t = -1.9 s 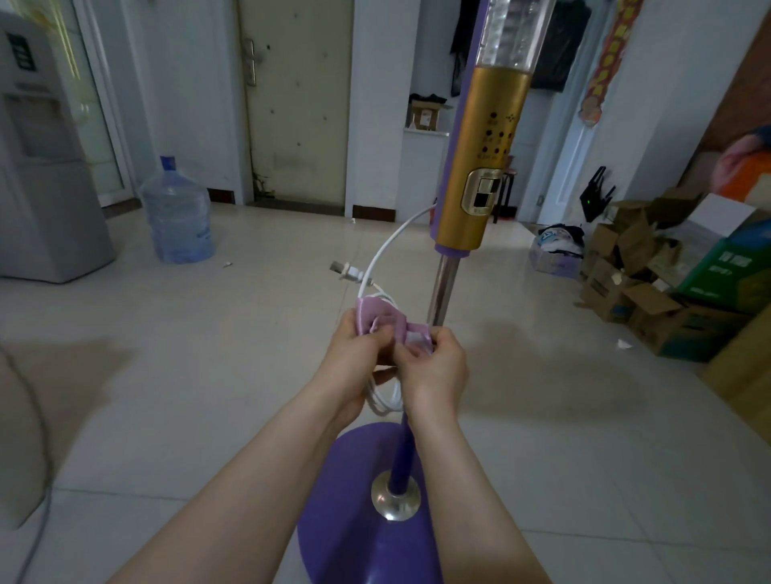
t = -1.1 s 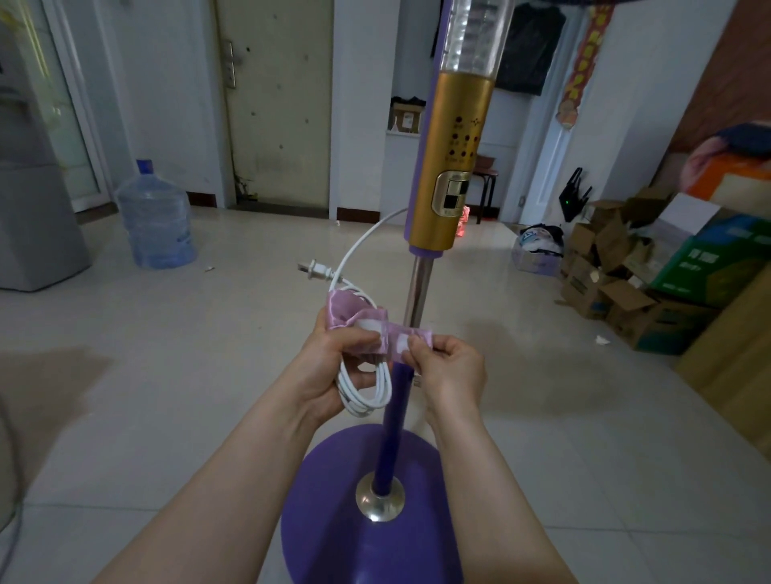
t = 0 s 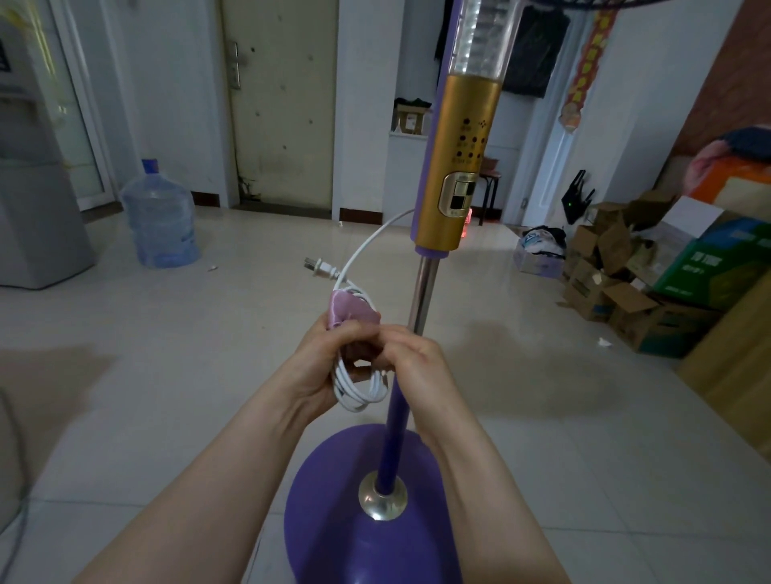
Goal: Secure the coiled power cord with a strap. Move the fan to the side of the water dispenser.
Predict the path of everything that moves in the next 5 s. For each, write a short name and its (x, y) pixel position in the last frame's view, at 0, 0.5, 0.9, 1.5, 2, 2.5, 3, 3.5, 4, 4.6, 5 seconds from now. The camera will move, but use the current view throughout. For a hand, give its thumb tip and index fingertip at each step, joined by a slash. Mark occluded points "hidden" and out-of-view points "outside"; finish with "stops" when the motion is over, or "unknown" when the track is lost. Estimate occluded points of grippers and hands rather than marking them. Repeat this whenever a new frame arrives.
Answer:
purple and gold pedestal fan: (453, 190) (453, 190) (453, 190) (453, 190) (453, 190) (453, 189) (458, 191) (502, 89) outside hidden hidden
coiled white power cord: (357, 354) (359, 360) (362, 361) (391, 321) (407, 311) (395, 308) (399, 307) (411, 264) (519, 49) outside hidden
pink fabric strap: (355, 313) (360, 342) (363, 349) (391, 320) hidden hidden hidden hidden hidden hidden hidden
left hand: (381, 334)/(380, 319) (356, 342)/(357, 340) (343, 345)/(349, 338) (381, 338)/(368, 327) (420, 341)/(411, 325) (431, 302)/(429, 301) (438, 312)/(432, 308) (451, 267)/(446, 266) (593, 54)/(573, 71) unknown
right hand: (380, 355)/(353, 335) (374, 350)/(371, 345) (380, 352)/(375, 343) (422, 313)/(434, 277) (426, 307)/(445, 273) (399, 216)/(449, 201) (408, 214)/(450, 197) (433, 137)/(484, 112) outside unknown

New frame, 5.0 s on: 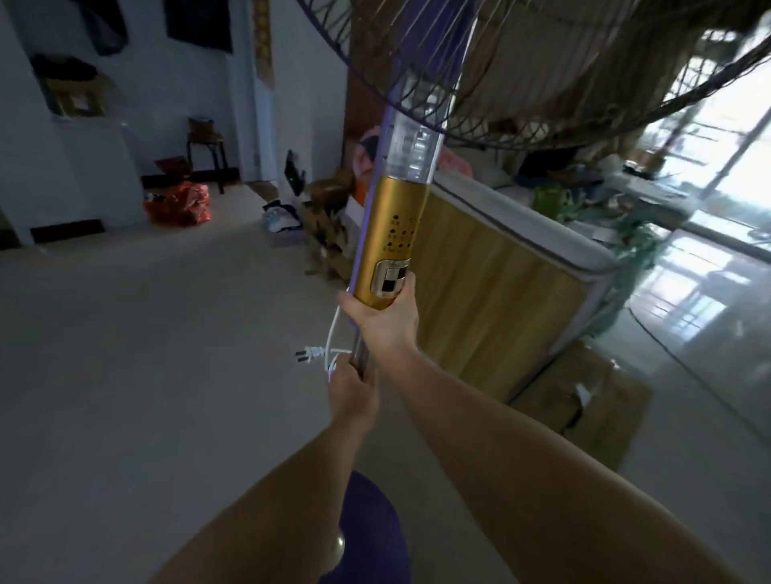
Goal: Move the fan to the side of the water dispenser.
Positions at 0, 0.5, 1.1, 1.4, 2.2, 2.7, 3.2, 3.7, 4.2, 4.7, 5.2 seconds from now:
purple and gold pedestal fan: (385, 273) (568, 342) outside outside outside outside outside outside outside outside outside
coiled white power cord: (334, 364) (473, 412) (747, 545) outside outside outside outside outside outside outside outside
left hand: (368, 361)/(368, 367) (507, 431)/(498, 429) outside outside outside outside outside outside outside outside outside
right hand: (340, 296)/(379, 274) (512, 351)/(555, 339) outside outside outside outside outside outside outside outside outside

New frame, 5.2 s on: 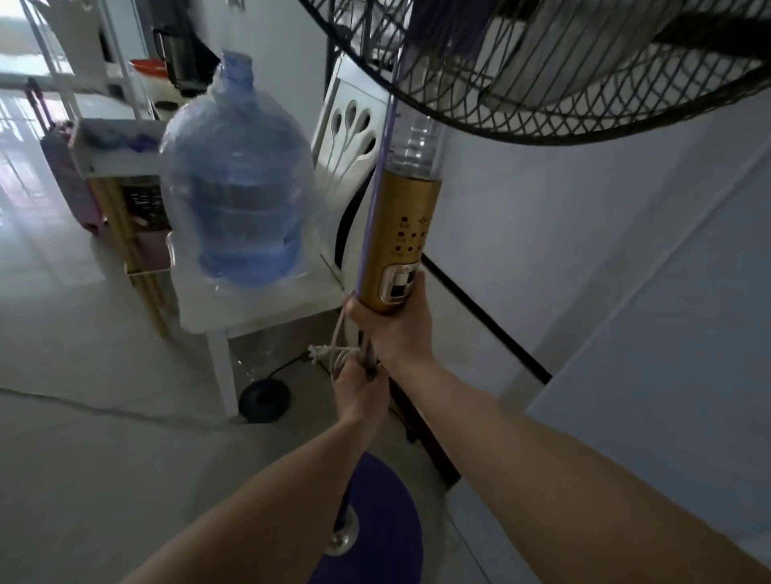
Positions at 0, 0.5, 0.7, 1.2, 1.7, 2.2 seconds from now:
purple and gold pedestal fan: (393, 278) (382, 323) (386, 325) (392, 301) (391, 279) (397, 278)
coiled white power cord: (343, 360) (335, 392) (339, 390) (353, 358) (355, 337) (355, 336)
left hand: (380, 368)/(382, 367) (372, 395)/(373, 390) (376, 394)/(376, 392) (383, 364)/(381, 364) (383, 340)/(383, 347) (382, 342)/(379, 349)
right hand: (343, 303)/(384, 272) (340, 357)/(374, 329) (346, 356)/(380, 330) (359, 331)/(386, 308) (361, 304)/(388, 282) (361, 304)/(390, 282)

